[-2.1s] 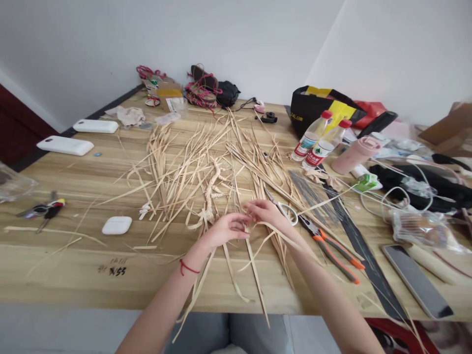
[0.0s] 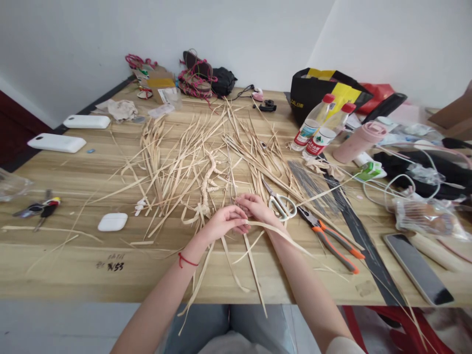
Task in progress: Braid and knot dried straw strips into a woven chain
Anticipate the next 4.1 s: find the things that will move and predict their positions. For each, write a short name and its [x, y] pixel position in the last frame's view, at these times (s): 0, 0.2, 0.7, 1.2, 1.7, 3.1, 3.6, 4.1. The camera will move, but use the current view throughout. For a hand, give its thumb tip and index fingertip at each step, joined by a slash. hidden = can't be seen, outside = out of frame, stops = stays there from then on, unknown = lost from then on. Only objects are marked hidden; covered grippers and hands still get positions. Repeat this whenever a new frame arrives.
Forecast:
wire with knotted straw strips: [243, 225] [243, 225] [247, 216] [249, 208] [258, 203] [240, 216] [236, 220] [245, 216]
wide straw strip: hidden hidden hidden hidden [222, 219] [134, 199] [155, 190] [231, 199]
left hand: [248, 221]/[246, 219] [248, 221]/[246, 218] [210, 218]/[212, 224] [207, 271]/[214, 245] [235, 229]/[240, 232] [133, 177]/[131, 189] [124, 237]/[160, 233] [230, 191]/[221, 170]
right hand: [237, 200]/[238, 204] [236, 200]/[239, 206] [240, 194]/[237, 198] [248, 191]/[242, 190] [255, 188]/[248, 185] [237, 199]/[232, 195] [235, 204]/[226, 199] [236, 204]/[232, 203]

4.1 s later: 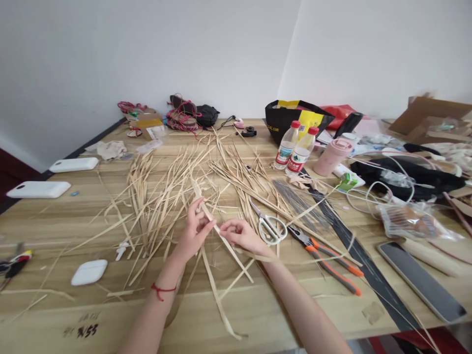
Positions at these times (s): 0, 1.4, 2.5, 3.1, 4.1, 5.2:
white-handled scissors: [266, 223] [251, 204] [254, 206] [251, 210] [250, 212] [245, 213]
braided straw chain: [196, 197] [196, 197] [196, 197] [196, 197] [196, 197] [163, 182]
wire with knotted straw strips: [233, 246] [218, 253] stops
wide straw strip: [218, 229] [225, 251] hidden hidden hidden hidden
left hand: [215, 221]/[206, 200] [225, 255]/[231, 253] [149, 218]/[141, 218] [173, 210]/[185, 205] [169, 237]/[165, 241] [93, 183]/[102, 174]
right hand: [222, 234]/[219, 234] [252, 208]/[250, 204] [249, 208]/[253, 202] [252, 207]/[248, 207] [250, 206]/[247, 208] [249, 216]/[247, 215]

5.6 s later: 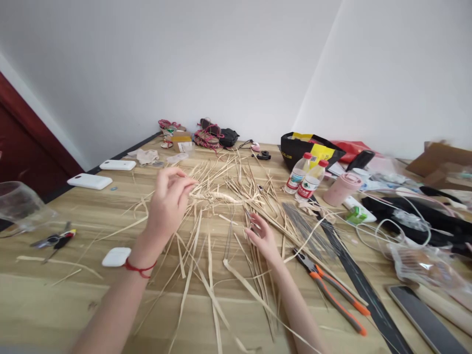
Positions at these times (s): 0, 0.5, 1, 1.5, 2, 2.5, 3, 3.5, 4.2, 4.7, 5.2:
white-handled scissors: [251, 226] [251, 226] [251, 226] [251, 226] [251, 226] [251, 226] [251, 226] [251, 226] [251, 226] [254, 229] [263, 217]
braided straw chain: [217, 197] [240, 208] [254, 201] [308, 197] [299, 201] [299, 201] [295, 202] [298, 207] stops
wire with knotted straw strips: [226, 264] [226, 264] [226, 264] [226, 264] [226, 264] [226, 264] [226, 264] [226, 264] [226, 264] [238, 254] [239, 256]
left hand: [192, 189]/[197, 185] [215, 207]/[221, 204] [257, 291]/[268, 266] [208, 251]/[221, 236] [187, 276]/[194, 252] [203, 290]/[207, 266] [204, 287]/[208, 265] [190, 282]/[193, 264] [224, 250]/[229, 249] [237, 257]/[245, 252] [239, 257]/[240, 260]
right hand: [249, 231]/[253, 215] [269, 220]/[270, 218] [279, 218]/[280, 219] [331, 223]/[325, 224] [321, 221]/[320, 224] [320, 222]/[320, 224] [319, 222]/[315, 223] [312, 222]/[321, 222] [277, 222]/[285, 212] [257, 234]/[257, 226] [269, 222]/[266, 217]

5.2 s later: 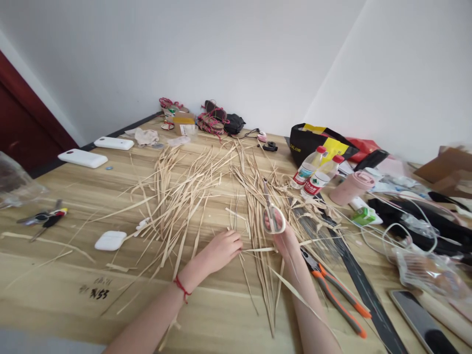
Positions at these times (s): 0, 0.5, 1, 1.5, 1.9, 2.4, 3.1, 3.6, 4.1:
white-handled scissors: [271, 211] [284, 216] [263, 225] [264, 228] [272, 224] [275, 227] [272, 232] [266, 233] [268, 232]
wire with knotted straw strips: [241, 250] [241, 250] [247, 253] [248, 252] [229, 247] stops
left hand: [241, 251]/[242, 254] [240, 251]/[242, 254] [251, 246]/[259, 253] [252, 251]/[256, 252] [218, 213]/[225, 209] [207, 218]/[211, 209] [170, 206]/[176, 197] [177, 204]/[171, 192] [173, 200]/[176, 197]
right hand: [276, 217]/[272, 212] [290, 216]/[277, 211] [267, 224]/[251, 215] [267, 224]/[249, 217] [272, 222]/[260, 213] [283, 217]/[269, 225] [270, 218]/[267, 231] [263, 220]/[260, 233] [264, 219]/[261, 230]

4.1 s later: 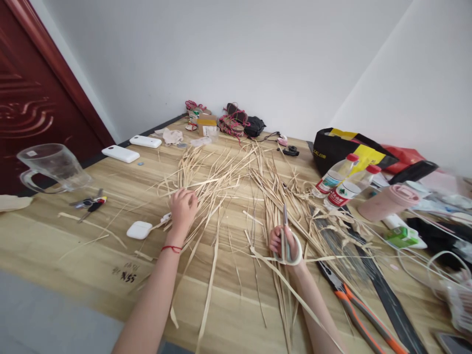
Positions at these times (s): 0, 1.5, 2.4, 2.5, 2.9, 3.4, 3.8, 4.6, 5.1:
white-handled scissors: [288, 240] hidden [268, 248] stops
thin straw strip: [199, 187] [262, 216] [262, 202] [264, 203] [265, 209] [265, 212] [261, 213] [233, 222] [238, 229]
left hand: [195, 197]/[198, 194] [253, 240]/[251, 239] [243, 218]/[243, 217] [243, 220]/[243, 218] [241, 220]/[242, 220] [237, 219]/[237, 221] [222, 201]/[236, 219] [241, 216]/[248, 221] [243, 225]/[248, 224]

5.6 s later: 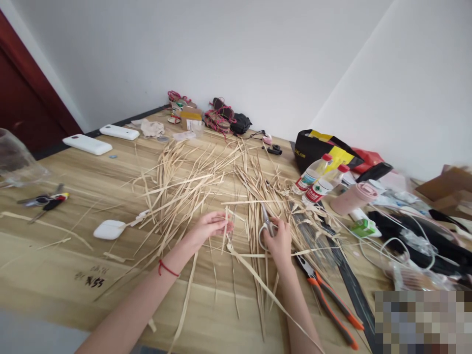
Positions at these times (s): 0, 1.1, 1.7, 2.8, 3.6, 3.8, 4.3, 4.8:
thin straw strip: [224, 229] [234, 228] [234, 229] [235, 230] [233, 228] [233, 228] [234, 229] [236, 230]
left hand: [229, 224]/[230, 217] [236, 232]/[235, 232] [235, 232]/[235, 232] [236, 229]/[237, 230] [233, 222]/[233, 226] [233, 223]/[232, 226] [233, 222]/[232, 227] [236, 228]/[236, 231]
right hand: [268, 229]/[271, 220] [238, 238]/[241, 237] [235, 238]/[239, 237] [238, 241]/[240, 238] [237, 238]/[234, 239] [237, 238]/[234, 240] [239, 237]/[235, 239] [240, 238]/[239, 234]

